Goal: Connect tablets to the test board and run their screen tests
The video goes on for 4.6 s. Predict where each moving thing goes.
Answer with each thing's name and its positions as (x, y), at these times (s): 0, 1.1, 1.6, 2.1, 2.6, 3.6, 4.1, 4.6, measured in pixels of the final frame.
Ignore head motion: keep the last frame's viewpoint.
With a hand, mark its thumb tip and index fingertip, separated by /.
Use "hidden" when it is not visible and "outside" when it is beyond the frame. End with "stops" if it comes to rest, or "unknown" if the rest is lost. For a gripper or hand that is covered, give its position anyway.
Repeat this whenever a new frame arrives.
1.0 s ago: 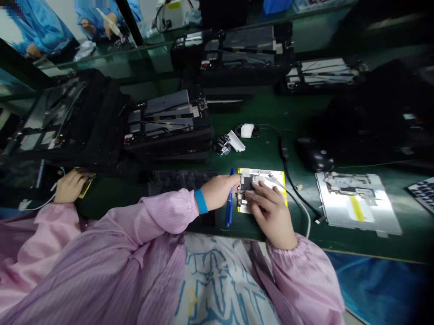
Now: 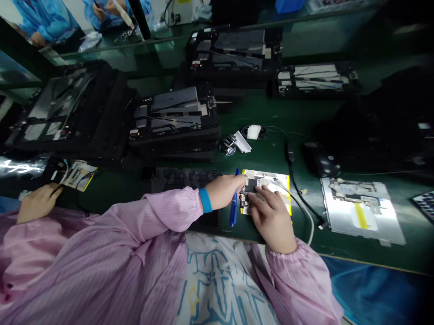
blue pen: (235, 200) (235, 201) (161, 184) (146, 190) (124, 181) (125, 190) (119, 187) (119, 183)
black tablet with glossy screen: (184, 184) (184, 184) (184, 184) (184, 205) (176, 202) (177, 205) (173, 200) (172, 199)
tablet assembly with exposed silver back: (313, 79) (313, 79) (313, 79) (313, 79) (313, 79) (313, 79) (313, 79) (283, 58)
left hand: (240, 189)/(238, 193) (242, 190)/(238, 194) (168, 175)/(161, 174) (150, 185)/(138, 179) (139, 174)/(131, 177) (138, 178)/(130, 180) (137, 174)/(128, 176) (137, 169)/(130, 173)
right hand: (252, 205)/(246, 196) (250, 205)/(244, 195) (252, 195)/(253, 181) (248, 193)/(261, 176) (254, 193)/(263, 177) (199, 204)/(198, 190) (231, 154)/(233, 141) unknown

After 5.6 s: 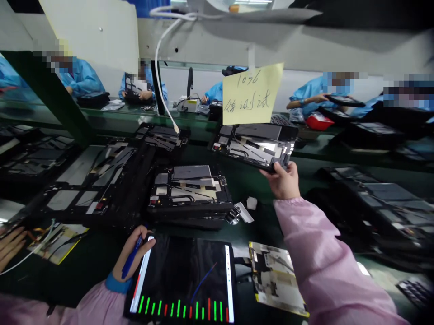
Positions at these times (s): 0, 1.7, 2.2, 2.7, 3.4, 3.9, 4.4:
blue pen: (132, 255) hidden hidden (136, 251) (140, 263) (133, 269) (124, 273)
black tablet with glossy screen: (183, 280) hidden hidden (190, 277) (190, 297) (183, 291) (182, 314)
tablet assembly with exposed silver back: (254, 144) outside hidden hidden hidden hidden hidden
right hand: (273, 163)/(283, 166) outside unknown

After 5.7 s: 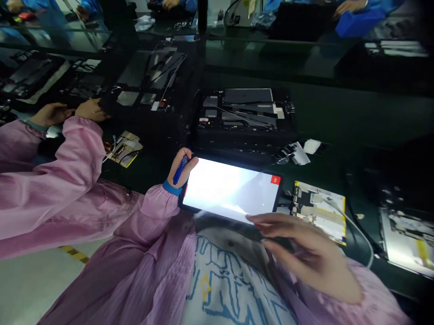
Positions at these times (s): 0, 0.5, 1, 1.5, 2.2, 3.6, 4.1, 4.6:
right hand: (269, 244)/(262, 237) (253, 247)/(247, 227) (422, 142)/(368, 147) (345, 163)/(311, 160) (227, 265)/(215, 231) (267, 219)/(285, 185) (269, 220)/(281, 187) (264, 223)/(284, 186)

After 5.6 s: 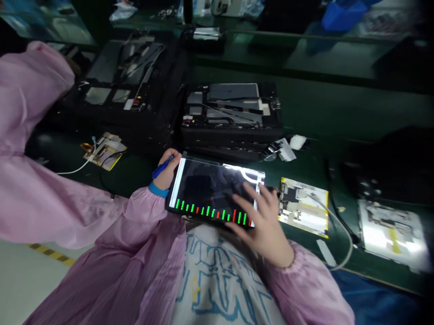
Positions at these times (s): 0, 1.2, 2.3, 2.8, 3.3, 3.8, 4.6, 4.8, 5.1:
blue pen: (162, 167) (168, 160) (167, 161) (167, 161) (167, 162) (167, 161) stops
white cable: (342, 226) (282, 198) (275, 202) (275, 208) (272, 211) (327, 239) (327, 218) stops
black adapter cable: (337, 209) (337, 209) (337, 209) (337, 209) (337, 209) (337, 209) (302, 168) (292, 172) (292, 175)
left hand: (181, 154)/(178, 160) (188, 147)/(178, 149) (186, 147)/(177, 149) (184, 150)/(178, 152) (184, 152)/(179, 153) (184, 151)/(179, 152) stops
right hand: (237, 216)/(238, 198) (278, 199)/(269, 205) (271, 201)/(266, 208) (273, 212)/(267, 208) (270, 214)/(263, 212) (326, 189)/(327, 176) (317, 209)/(306, 205) (288, 203)/(281, 198) (281, 205)/(279, 202)

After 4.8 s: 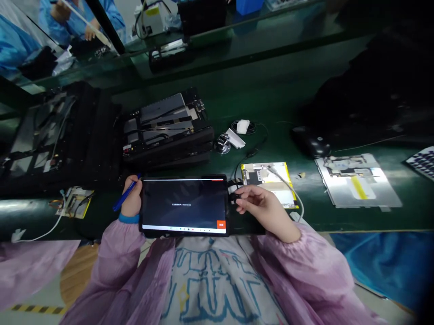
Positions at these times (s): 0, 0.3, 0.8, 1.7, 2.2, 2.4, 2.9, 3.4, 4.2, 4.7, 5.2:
blue pen: (125, 195) (126, 195) (128, 197) (128, 198) (131, 198) (132, 199) (133, 201) (133, 198) (121, 211) (127, 204) (128, 204)
black tablet with glossy screen: (184, 206) (184, 205) (185, 207) (188, 211) (190, 211) (190, 213) (185, 213) (187, 212) (187, 218) (189, 216) (191, 215)
black adapter cable: (239, 166) (241, 168) (237, 172) (238, 178) (257, 182) (266, 183) stops
left hand: (140, 181)/(137, 182) (141, 180)/(138, 182) (142, 180)/(139, 183) (141, 184)/(137, 188) (141, 185)/(140, 189) (140, 186)/(141, 190) (140, 187)/(140, 192) (141, 186)/(141, 191) (129, 191)/(133, 194) (136, 188)/(137, 191) unknown
right hand: (234, 201)/(235, 196) (232, 204)/(235, 199) (229, 205)/(233, 200) (231, 212)/(232, 207) unknown

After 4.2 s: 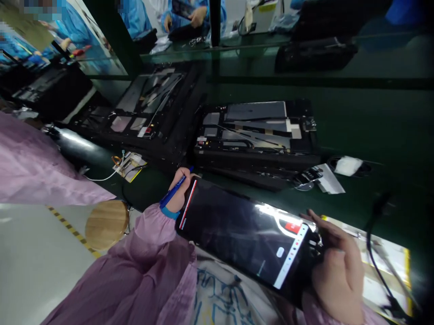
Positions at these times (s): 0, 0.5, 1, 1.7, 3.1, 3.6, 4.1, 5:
blue pen: (174, 190) (178, 186) (178, 186) (179, 185) hidden hidden (178, 181) (178, 182)
black tablet with glossy screen: (243, 238) (240, 234) (236, 231) (237, 230) hidden hidden (232, 222) (231, 222)
yellow-edged test board: (372, 266) (372, 266) (372, 266) (372, 266) (355, 252) (363, 258) (361, 255) (354, 254)
right hand: (328, 250)/(315, 219) (314, 237)/(305, 217) (307, 233)/(302, 217) (302, 232)/(302, 217) (343, 249)/(394, 230) (332, 253)/(329, 234) (334, 257)/(329, 244) (332, 246)/(319, 237)

